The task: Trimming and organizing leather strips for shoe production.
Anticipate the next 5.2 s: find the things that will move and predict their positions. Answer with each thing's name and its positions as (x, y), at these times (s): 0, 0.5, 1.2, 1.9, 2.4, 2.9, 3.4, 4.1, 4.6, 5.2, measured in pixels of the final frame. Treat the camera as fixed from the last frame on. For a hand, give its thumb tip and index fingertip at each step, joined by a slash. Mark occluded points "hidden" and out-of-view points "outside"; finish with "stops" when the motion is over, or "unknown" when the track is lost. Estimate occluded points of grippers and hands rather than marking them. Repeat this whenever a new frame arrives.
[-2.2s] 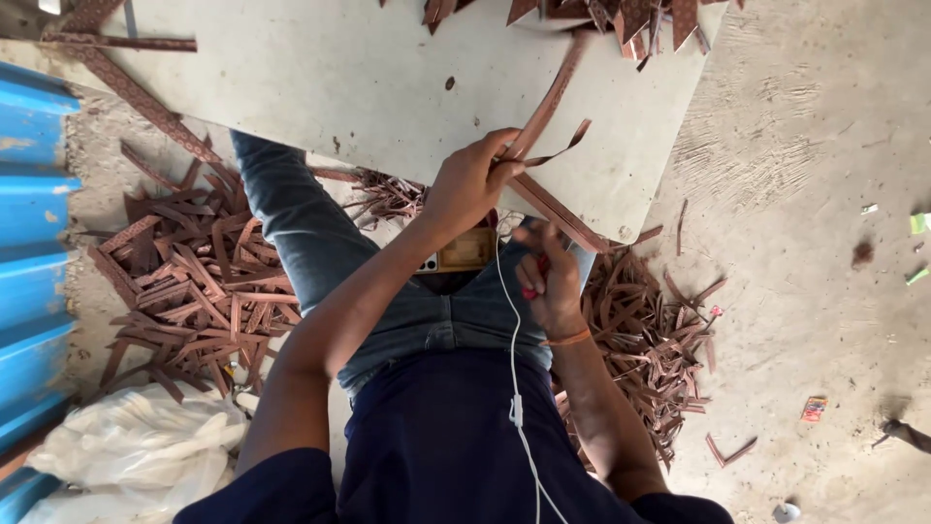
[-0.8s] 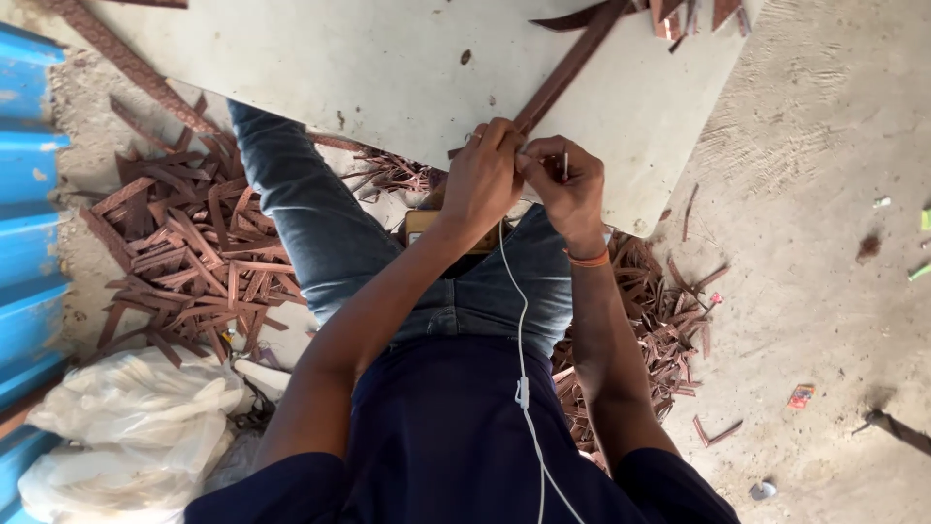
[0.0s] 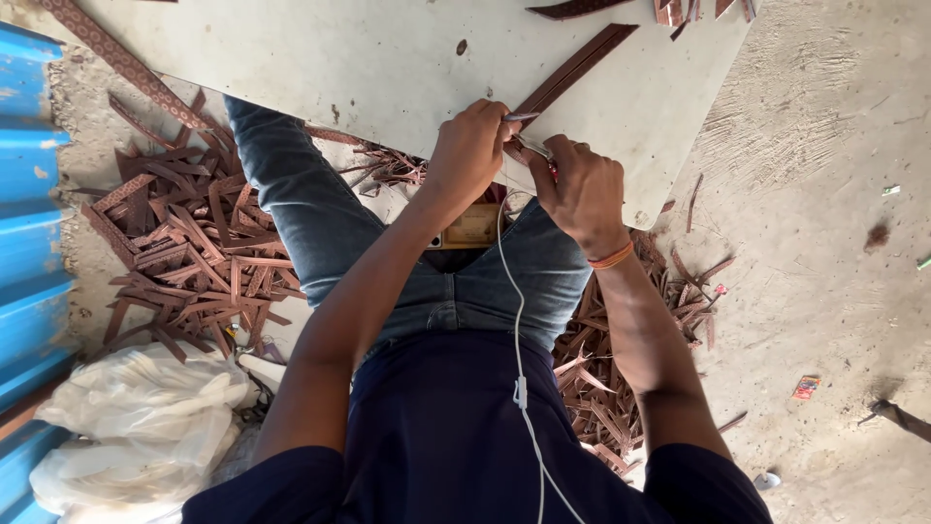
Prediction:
red-handled thread snips: (541, 153) (531, 143) (536, 145) (537, 149) (533, 143) stops
left hand: (512, 120)/(505, 124) (518, 123)/(500, 128) (511, 134)/(505, 138) (507, 132)/(503, 134) (501, 124)/(506, 122) (497, 135)/(498, 125) (498, 129)/(493, 126) (486, 121)/(484, 131) (485, 125)/(485, 131) (440, 123)/(447, 124)

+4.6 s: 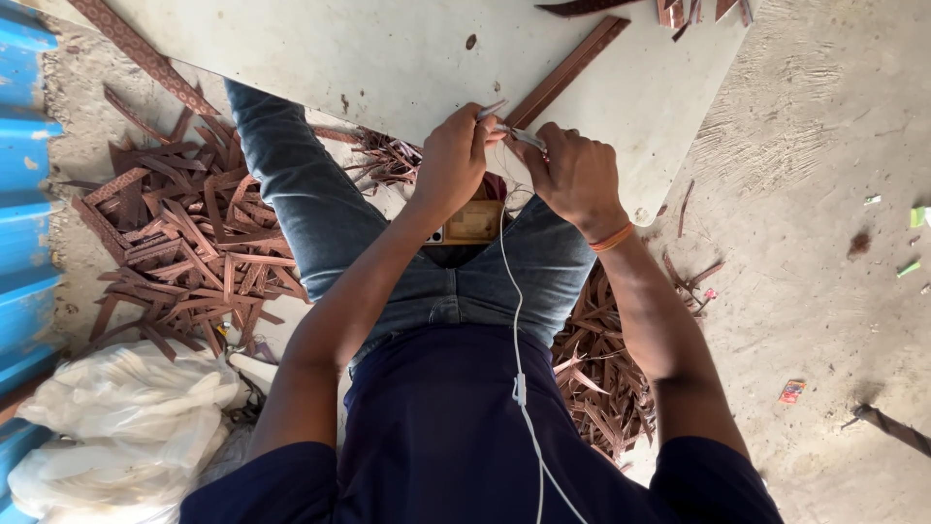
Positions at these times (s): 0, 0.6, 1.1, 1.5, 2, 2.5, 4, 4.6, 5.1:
red-handled thread snips: (528, 138) (532, 140) (515, 171) (535, 151) (614, 174) (607, 170) (567, 260) (609, 211) (605, 161)
V-shaped brown leather strap: (532, 105) (535, 112) (486, 120) hidden hidden hidden hidden hidden hidden
left hand: (491, 122)/(490, 128) (447, 119)/(453, 120) (401, 176)/(412, 183) (468, 198)/(465, 199) unknown
right hand: (520, 143)/(549, 155) (526, 145)/(547, 153) (487, 163)/(503, 150) (501, 162)/(500, 147) (589, 159)/(583, 160) (586, 153)/(579, 158) (594, 207)/(564, 204) (594, 206)/(584, 191) (570, 165)/(571, 165)

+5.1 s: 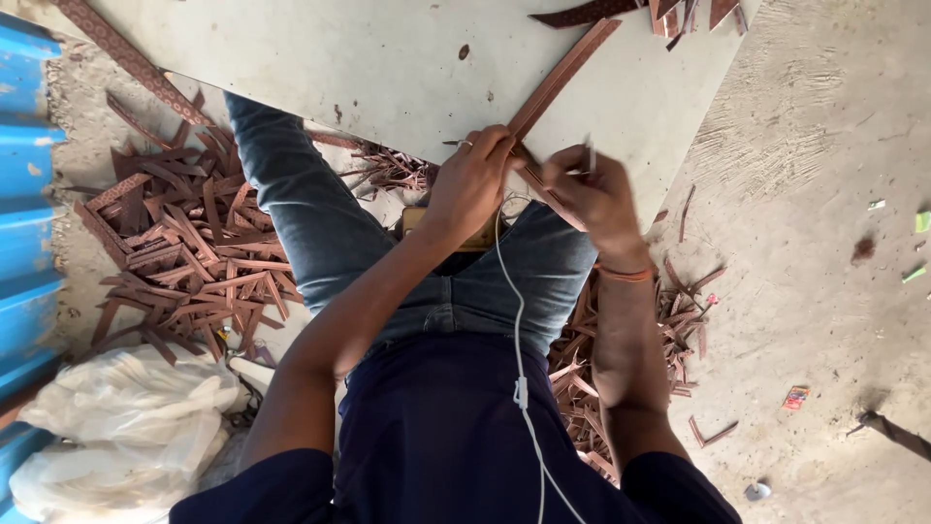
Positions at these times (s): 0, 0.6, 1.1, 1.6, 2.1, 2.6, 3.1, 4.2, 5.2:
red-handled thread snips: (589, 160) (558, 165) (533, 160) (527, 154) (529, 155) (531, 145) (527, 146) (525, 154) (520, 145)
left hand: (514, 162)/(509, 143) (509, 138)/(506, 138) (512, 135)/(506, 138) (509, 143)/(508, 137) (507, 129)/(501, 132) (492, 129)/(497, 128) (498, 151)/(503, 143) (495, 133)/(498, 134) (487, 127)/(486, 128)
right hand: (555, 165)/(557, 165) (535, 160)/(549, 153) (537, 161)/(548, 166) (524, 159)/(543, 170) (533, 161)/(545, 166) (535, 152)/(545, 157) (523, 154)/(543, 162) (521, 158)/(540, 165) (513, 150)/(538, 155)

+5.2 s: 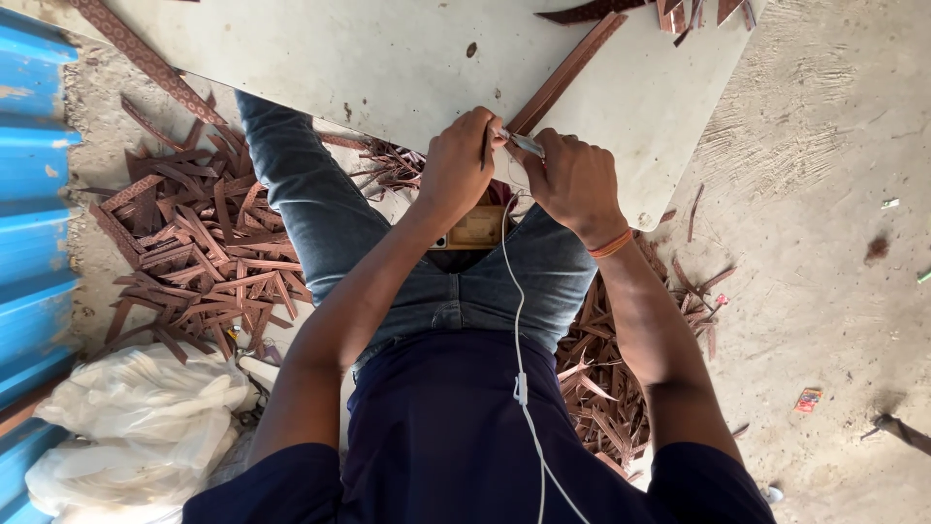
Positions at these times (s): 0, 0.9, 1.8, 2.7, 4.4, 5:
red-handled thread snips: (525, 144) (516, 146) (511, 145) (480, 133) (588, 143) (588, 150)
V-shaped brown leather strap: (531, 114) (529, 117) (503, 120) (498, 113) hidden hidden
left hand: (492, 126)/(491, 127) (485, 120)/(481, 128) (428, 118)/(443, 120) (447, 111)/(447, 115) unknown
right hand: (518, 149)/(543, 154) (512, 153)/(529, 149) (503, 152)/(520, 148) (473, 140)/(493, 139) (563, 126)/(560, 127) (568, 131)/(565, 139)

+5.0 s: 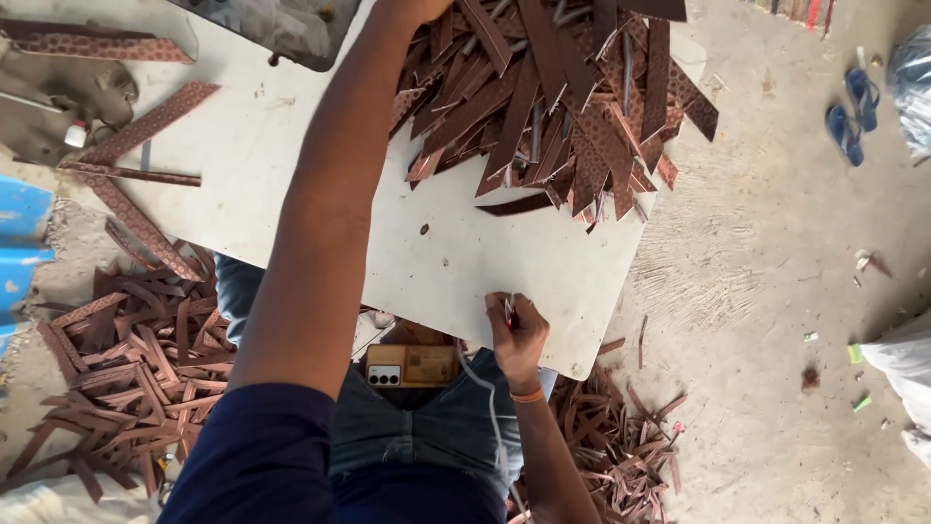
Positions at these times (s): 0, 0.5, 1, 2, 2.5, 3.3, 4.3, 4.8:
red-handled thread snips: (511, 310) (503, 308) (482, 328) (598, 367) (511, 289) (507, 330) (483, 323) (493, 321)
V-shaped brown leather strap: hidden (470, 51) (428, 270) (470, 282) (458, 285) (462, 287) stops
right hand: (493, 296)/(492, 301) (487, 290)/(489, 297) (469, 316)/(464, 305) (593, 346)/(592, 338) (499, 288)/(513, 269) (482, 323)/(483, 312) (477, 325)/(498, 330) (487, 318)/(500, 326)

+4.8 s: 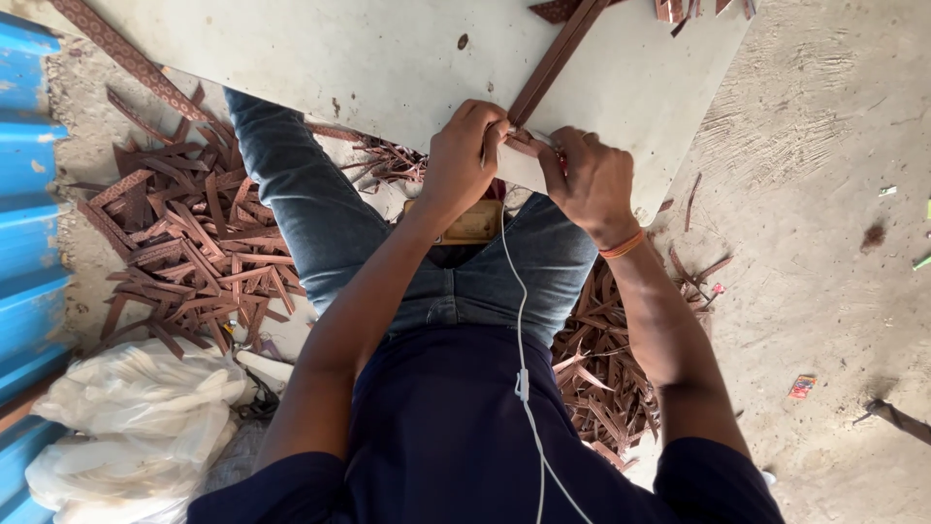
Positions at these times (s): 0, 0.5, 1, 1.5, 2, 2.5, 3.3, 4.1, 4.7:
red-handled thread snips: (550, 147) (532, 140) (531, 140) (529, 140) (527, 138) (530, 146) (524, 140) (517, 133) (520, 143)
left hand: (501, 124)/(501, 122) (507, 142)/(503, 140) (503, 141)/(500, 136) (496, 134)/(495, 132) (505, 142)/(497, 139) (503, 127)/(498, 125) (490, 127)/(487, 122) (479, 117)/(480, 117) (484, 120)/(482, 120)
right hand: (545, 142)/(557, 154) (527, 142)/(552, 151) (530, 141)/(551, 153) (529, 143)/(550, 147) (526, 140)/(546, 154) (525, 152)/(547, 154) (524, 147)/(543, 152) (522, 139)/(542, 151) (515, 149)/(541, 157)

